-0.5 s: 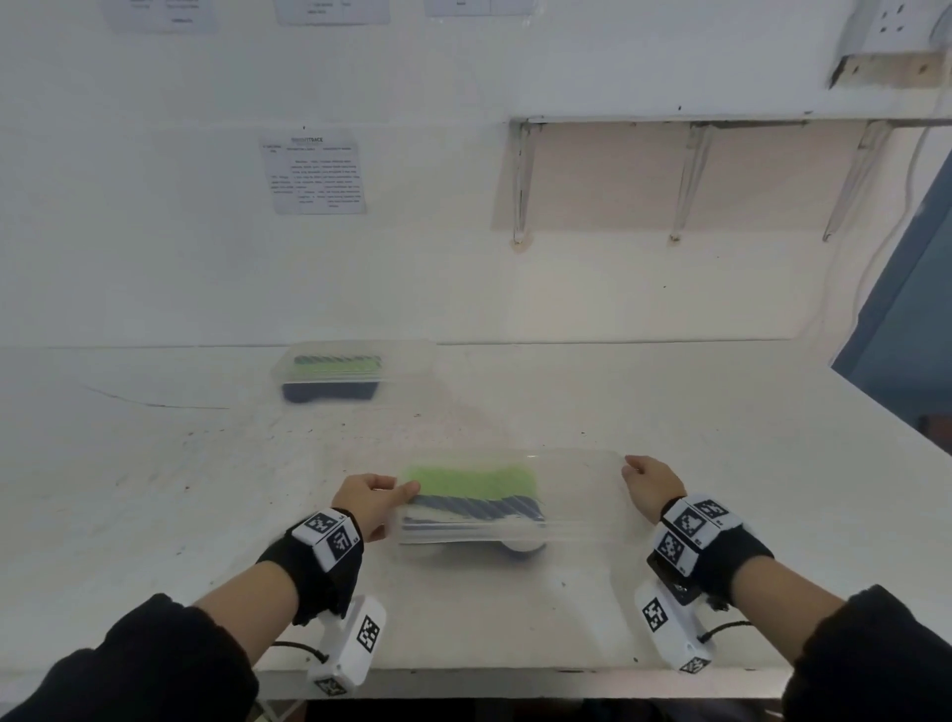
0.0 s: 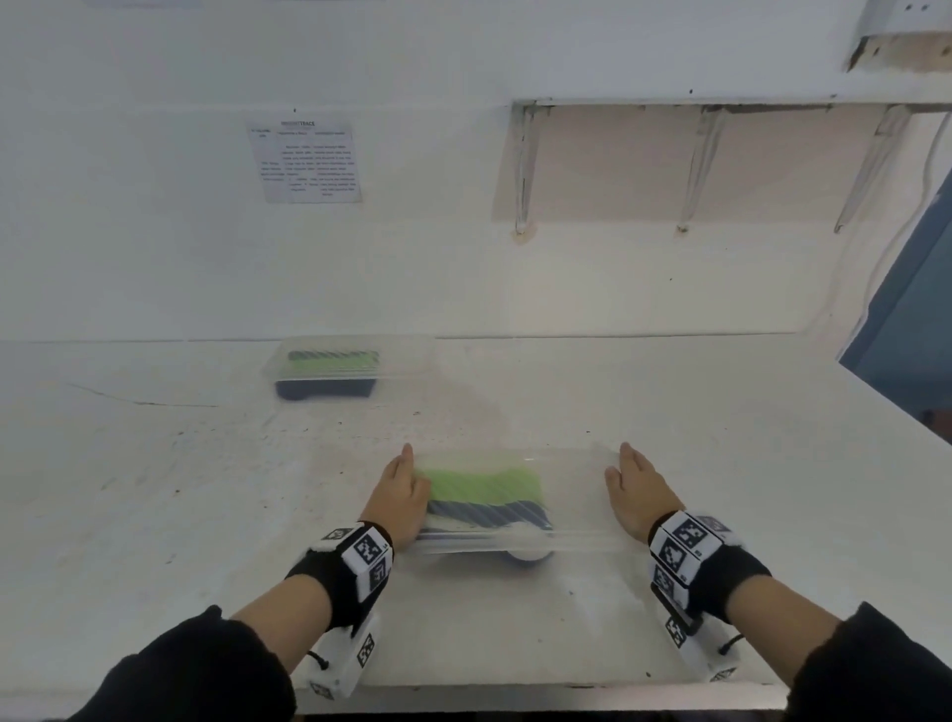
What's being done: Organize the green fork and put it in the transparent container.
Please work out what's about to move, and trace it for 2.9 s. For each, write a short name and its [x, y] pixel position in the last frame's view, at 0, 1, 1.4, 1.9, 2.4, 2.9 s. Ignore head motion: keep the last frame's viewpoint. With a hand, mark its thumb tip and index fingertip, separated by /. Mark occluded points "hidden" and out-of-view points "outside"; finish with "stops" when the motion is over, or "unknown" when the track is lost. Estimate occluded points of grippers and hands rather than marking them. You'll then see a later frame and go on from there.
transparent lidded container with green, blue and white cutlery: [516, 503] [513, 503] [518, 502] [518, 447] [534, 367] [530, 351]
left hand: [419, 473]/[406, 442] [433, 485]/[396, 453] [458, 520]/[392, 477] [453, 490]/[426, 440] [485, 388]/[445, 360] [484, 368]/[448, 344]
right hand: [612, 465]/[628, 442] [610, 472]/[633, 448] [623, 487]/[643, 484] [612, 444]/[615, 447] [613, 359]/[612, 366] [604, 341]/[602, 349]

